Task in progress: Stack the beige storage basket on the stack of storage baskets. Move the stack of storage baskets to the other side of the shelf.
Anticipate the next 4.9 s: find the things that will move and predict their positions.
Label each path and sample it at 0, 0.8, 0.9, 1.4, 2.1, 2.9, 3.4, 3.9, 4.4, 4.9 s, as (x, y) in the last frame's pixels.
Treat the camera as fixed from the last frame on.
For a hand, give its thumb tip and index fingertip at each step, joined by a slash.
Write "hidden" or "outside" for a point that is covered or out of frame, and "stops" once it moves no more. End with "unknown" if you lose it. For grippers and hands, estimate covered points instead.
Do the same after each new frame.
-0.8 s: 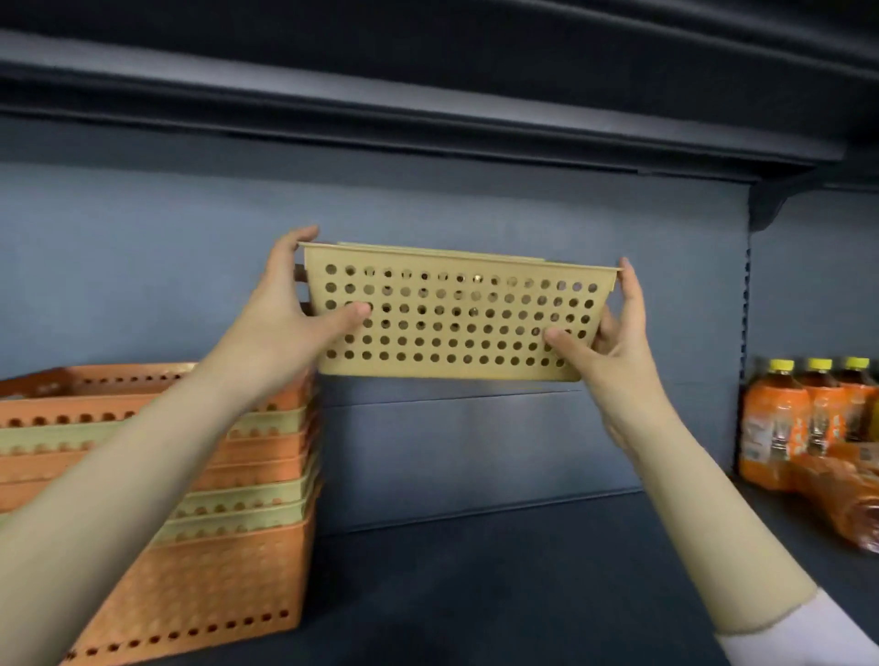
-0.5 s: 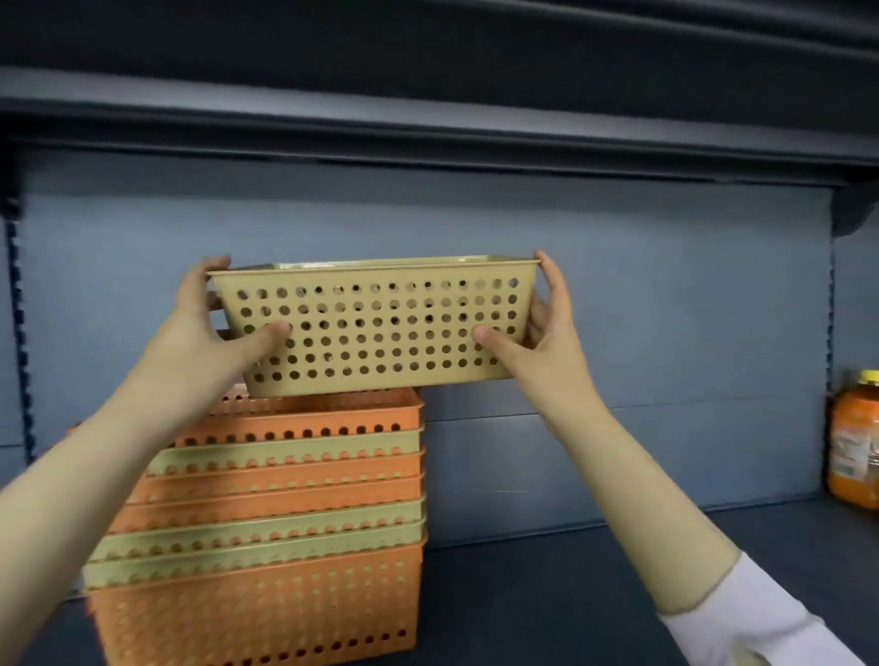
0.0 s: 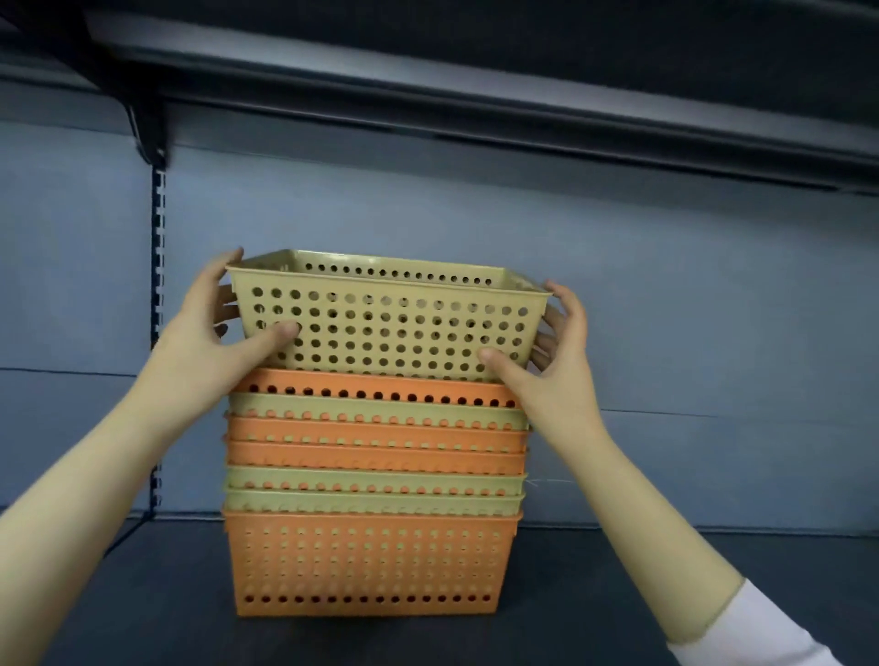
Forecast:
beige perforated storage basket: (389, 319) (472, 372) (508, 378) (510, 375) (492, 369) hidden hidden hidden hidden hidden
stack of orange and beige baskets: (374, 492) (374, 492) (374, 492) (459, 498) (387, 544) hidden hidden hidden outside outside
left hand: (296, 326)/(245, 249) (380, 389)/(330, 337) (411, 413)/(360, 350) (459, 562)/(397, 521) outside unknown
right hand: (483, 353)/(544, 286) (574, 412)/(609, 351) (613, 423)/(641, 356) (620, 506)/(577, 456) (688, 646)/(588, 516) unknown

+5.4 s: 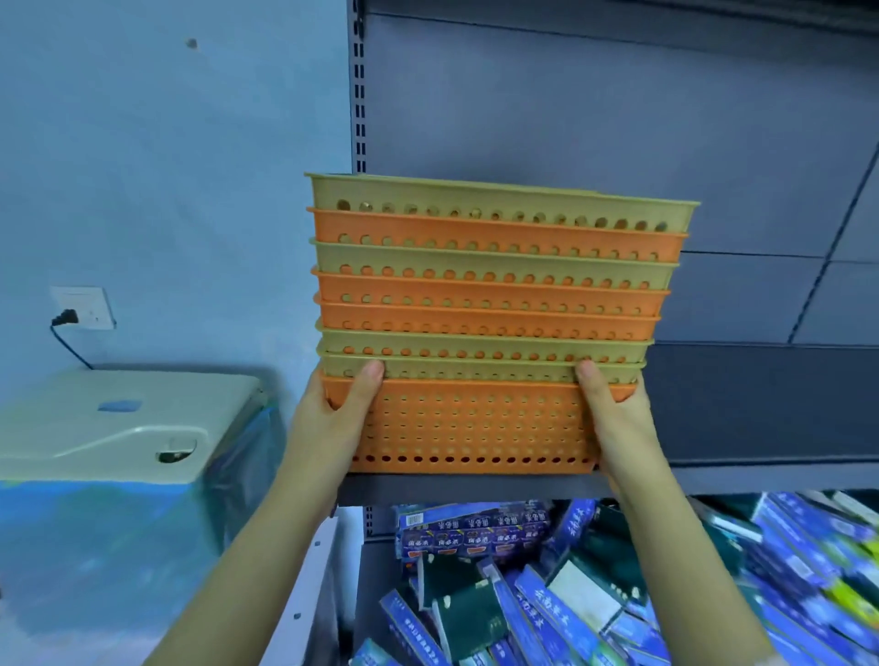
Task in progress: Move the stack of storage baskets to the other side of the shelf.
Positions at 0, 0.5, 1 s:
beige perforated storage basket: (501, 203) (489, 199) (483, 197)
stack of orange and beige baskets: (486, 343) (475, 335) (475, 303)
left hand: (376, 367)/(366, 350) (399, 406)/(347, 348) (429, 354)/(378, 303)
right hand: (573, 359)/(592, 335) (545, 410)/(550, 381) (528, 357)/(548, 317)

